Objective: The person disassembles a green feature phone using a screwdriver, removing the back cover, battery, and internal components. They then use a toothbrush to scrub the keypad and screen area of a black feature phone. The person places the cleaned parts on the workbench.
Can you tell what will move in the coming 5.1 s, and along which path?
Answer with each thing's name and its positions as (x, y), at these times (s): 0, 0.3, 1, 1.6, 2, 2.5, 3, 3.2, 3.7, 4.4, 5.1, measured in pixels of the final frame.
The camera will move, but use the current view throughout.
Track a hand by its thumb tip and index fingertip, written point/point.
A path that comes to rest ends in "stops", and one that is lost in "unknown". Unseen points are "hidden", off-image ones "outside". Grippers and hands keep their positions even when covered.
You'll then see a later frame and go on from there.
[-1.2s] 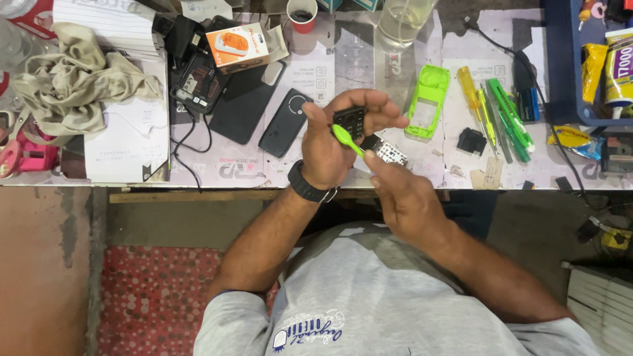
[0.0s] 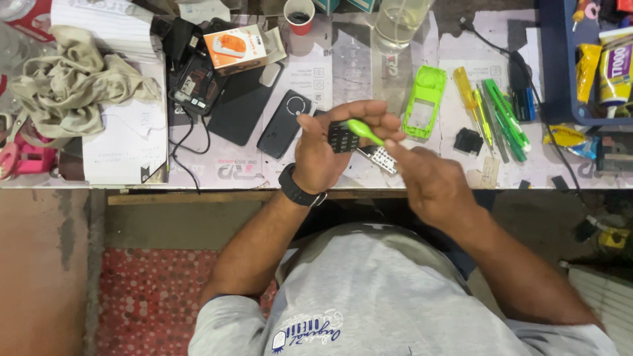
green and purple toothbrush: (383, 143) (364, 144) (409, 134) (380, 135) (352, 150) (363, 157) (352, 161) (349, 160) (354, 156) (352, 151) (371, 146)
black phone keypad: (343, 137) (346, 135) (334, 131) (336, 129) (343, 124) (344, 120) (335, 120) (336, 120) (329, 115) (337, 121) (331, 122)
left hand: (301, 120)/(383, 105) (302, 113)/(380, 105) (290, 108)/(370, 96) (296, 107)/(372, 95) (295, 102)/(371, 91) (293, 101)/(368, 94) (302, 93)/(353, 98) (302, 92)/(348, 100) (285, 90)/(348, 86) (287, 94)/(360, 92) (277, 96)/(352, 86)
right hand: (397, 170)/(385, 145) (393, 166)/(378, 141) (416, 167)/(412, 141) (391, 167)/(380, 142) (378, 170)/(367, 143) (385, 180)/(372, 154) (376, 182)/(364, 153) (378, 177)/(367, 149) (378, 170)/(369, 143) (380, 167)/(370, 141) (386, 170)/(378, 143)

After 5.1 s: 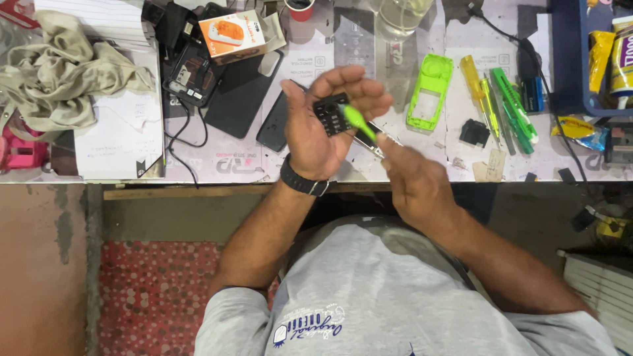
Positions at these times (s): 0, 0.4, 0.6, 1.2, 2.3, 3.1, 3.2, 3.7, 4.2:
green and purple toothbrush: (375, 138) (371, 145) (374, 136) (378, 140) (371, 153) (457, 86) (446, 92) (432, 115) (440, 97)
black phone keypad: (333, 114) (331, 110) (331, 111) (333, 113) (342, 110) (397, 104) (388, 113) (385, 128) (385, 124)
black phone front housing: hidden hidden hidden hidden hidden (324, 133) (324, 133) (318, 119) (322, 106)
left hand: (277, 86)/(356, 75) (275, 84)/(351, 74) (278, 86)/(352, 76) (283, 86)/(353, 80) (308, 71)/(362, 69) (338, 144)/(313, 116) (337, 156)/(309, 126) (327, 139)/(306, 127) (320, 102)/(339, 101)
right hand: (390, 163)/(382, 136) (386, 172)/(374, 145) (382, 168)/(373, 142) (394, 168)/(382, 142) (393, 172)/(388, 146) (405, 115)/(427, 94) (404, 122)/(420, 107) (397, 139)/(406, 122) (401, 132)/(406, 111)

